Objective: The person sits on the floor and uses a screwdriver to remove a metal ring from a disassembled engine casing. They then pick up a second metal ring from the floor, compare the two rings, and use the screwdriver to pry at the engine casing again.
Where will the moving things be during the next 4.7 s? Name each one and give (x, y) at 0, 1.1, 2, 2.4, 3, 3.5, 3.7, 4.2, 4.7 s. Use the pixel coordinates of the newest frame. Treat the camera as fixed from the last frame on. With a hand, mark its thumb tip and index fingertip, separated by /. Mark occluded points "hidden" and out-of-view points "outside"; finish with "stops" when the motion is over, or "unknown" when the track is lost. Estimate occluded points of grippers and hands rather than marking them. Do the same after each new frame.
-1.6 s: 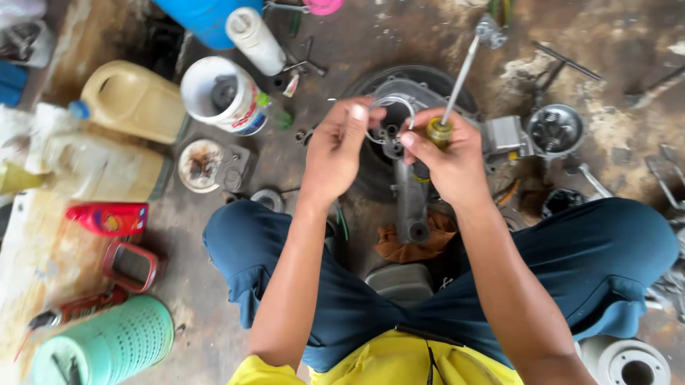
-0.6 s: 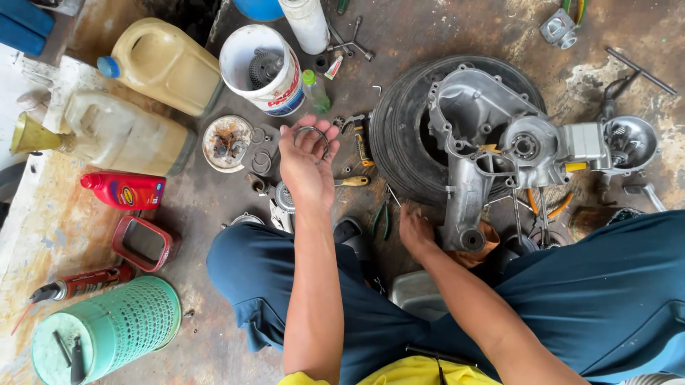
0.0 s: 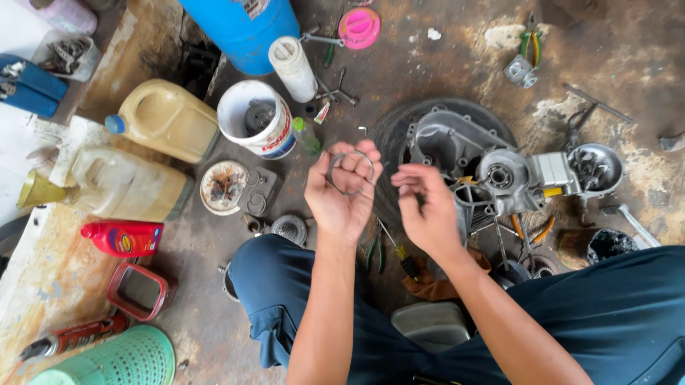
metal snap ring: (351, 172) (395, 185) (381, 193) (396, 180) (416, 176) (357, 164) (274, 138) (260, 185) (260, 190)
left hand: (319, 152)/(348, 147) (351, 163)/(411, 150) (327, 178)/(390, 181) (345, 168)/(394, 155) (377, 160)/(409, 129) (312, 185)/(317, 155) (119, 211)/(168, 203) (226, 223)/(200, 222) (252, 219)/(214, 207)
right hand: (401, 192)/(397, 171) (415, 196)/(437, 174) (416, 213)/(434, 171) (398, 212)/(425, 154) (410, 199)/(435, 146) (343, 200)/(346, 136) (285, 169)/(266, 124) (261, 198)/(254, 171) (260, 205)/(258, 178)

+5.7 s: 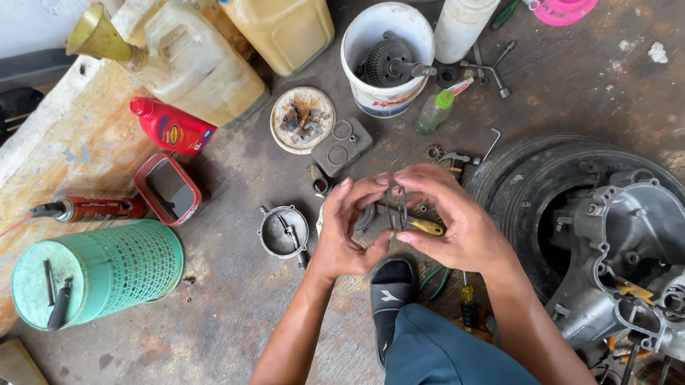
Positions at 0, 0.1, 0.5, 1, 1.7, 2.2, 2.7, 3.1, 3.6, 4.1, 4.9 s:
metal snap ring: (402, 209) (402, 208) (407, 212) (432, 198) (424, 214) (427, 218) (428, 219) (427, 216) (456, 205) (446, 186) (412, 196)
dark metal snap ring: (393, 209) (393, 208) (381, 205) (375, 201) (421, 214) (424, 218) (425, 218) (424, 216) (406, 212) (390, 206) (384, 208)
left hand: (395, 230)/(350, 174) (397, 232)/(355, 177) (393, 239)/(355, 162) (378, 234)/(372, 166) (420, 213)/(417, 173) (424, 215)/(424, 181) (425, 218)/(424, 184) (430, 227)/(426, 184) (397, 220)/(420, 176) (368, 184)/(399, 179) (382, 196)/(387, 182)
right hand: (406, 236)/(401, 175) (406, 240)/(401, 179) (406, 241)/(410, 178) (427, 226)/(438, 164) (427, 235)/(431, 182) (429, 236)/(433, 184) (428, 237)/(434, 185) (429, 237)/(435, 188) (449, 225)/(467, 163) (439, 201)/(457, 157) (413, 201)/(421, 183)

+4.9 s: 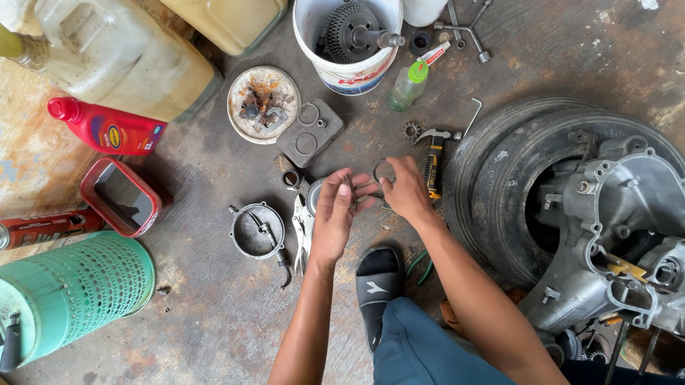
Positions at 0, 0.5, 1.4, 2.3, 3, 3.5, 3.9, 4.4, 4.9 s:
dark metal snap ring: (352, 194) (354, 196) (441, 226) hidden hidden hidden hidden hidden hidden
orange-handled circlip pliers: hidden hidden (625, 348) (625, 348) (648, 343) outside outside outside outside
left hand: (343, 187)/(349, 169) (361, 191)/(357, 180) (431, 214)/(447, 215) outside (663, 276)/(665, 278) (640, 261)/(645, 262) (663, 260)/(662, 267) (637, 272)/(661, 265) (634, 271)/(656, 264)
right hand: (383, 181)/(389, 161) (460, 166)/(458, 154) (437, 257)/(437, 248) (630, 340)/(624, 336) (595, 326)/(638, 343) outside outside outside outside

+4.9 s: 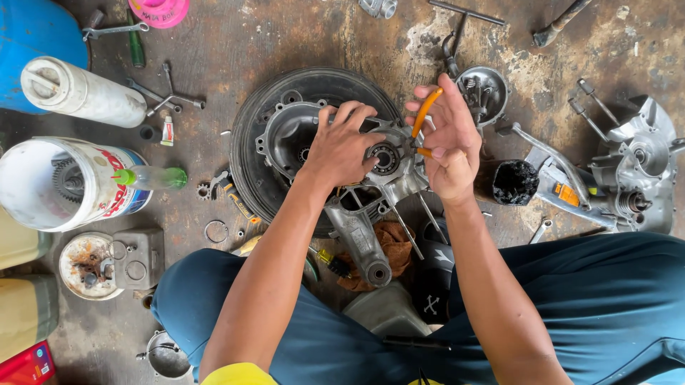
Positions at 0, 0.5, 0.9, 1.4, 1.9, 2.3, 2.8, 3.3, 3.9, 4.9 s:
orange-handled circlip pliers: (424, 129) (423, 129) (424, 130) (428, 129) (426, 131) (422, 127) (420, 129) (421, 131) (410, 134) (403, 144)
left hand: (373, 160)/(378, 140) (372, 166)/(375, 143) (369, 167)/(378, 140) (366, 163)/(375, 141) (367, 163)/(375, 146) (375, 151)/(368, 145) (374, 152)/(363, 149) (374, 160)/(375, 147) (372, 154)/(374, 144) (377, 146)/(370, 147)
right hand: (432, 159)/(444, 78) (428, 157)/(442, 79) (428, 159)/(444, 83) (425, 164)/(439, 89) (430, 162)/(443, 89) (429, 152)/(438, 81) (430, 152)/(439, 82) (425, 158)/(435, 88) (421, 163)/(432, 89) (411, 164)/(438, 90)

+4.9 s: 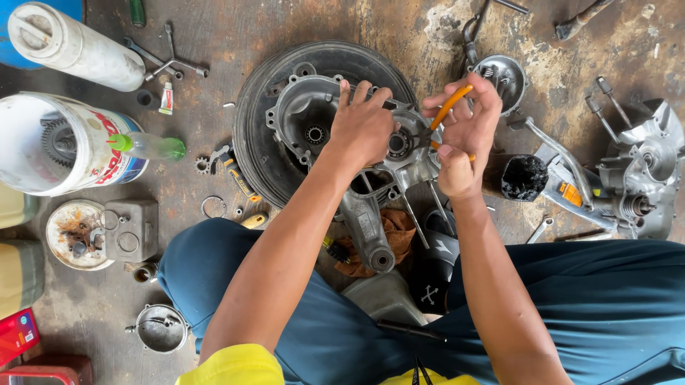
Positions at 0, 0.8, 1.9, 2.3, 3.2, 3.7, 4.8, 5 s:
orange-handled circlip pliers: (442, 126) (450, 135) (433, 129) (445, 134) (436, 144) (439, 145) stops
left hand: (394, 129)/(385, 130) (382, 149)/(387, 131) (379, 137)/(380, 136) (384, 151)/(382, 138) (384, 151)/(394, 129) (383, 147)/(384, 136) (387, 146)/(386, 140) (388, 144)/(383, 140)
right hand: (435, 150)/(474, 72) (442, 146)/(470, 92) (442, 156)/(463, 80) (443, 151)/(473, 100) (433, 169)/(465, 99) (440, 167)/(470, 99) (450, 153)/(461, 114) (450, 164)/(475, 105)

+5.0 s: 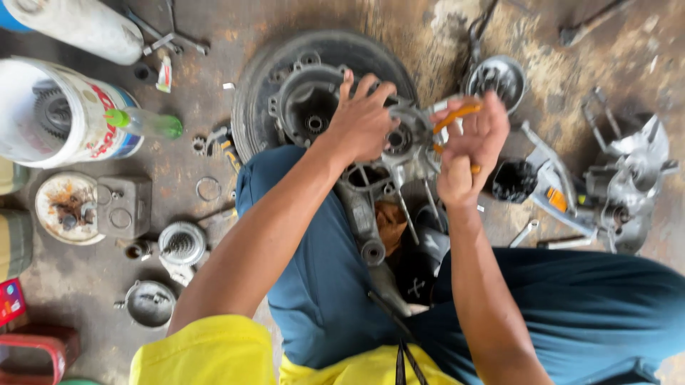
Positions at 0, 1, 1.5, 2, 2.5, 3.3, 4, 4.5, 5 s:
orange-handled circlip pliers: (445, 133) (440, 114) (440, 114) (440, 112) (440, 121) (444, 102) (448, 107) (444, 106) (443, 115)
left hand: (389, 130)/(384, 125) (386, 150)/(386, 129) (388, 148)/(389, 128) (390, 145)/(391, 128) stops
right hand: (451, 152)/(481, 93) (447, 141)/(462, 60) (444, 140)/(464, 60) (440, 139)/(456, 76) (440, 151)/(459, 76) (451, 128)/(465, 45) (450, 123)/(466, 58) (453, 125)/(464, 62) (444, 133)/(464, 67)

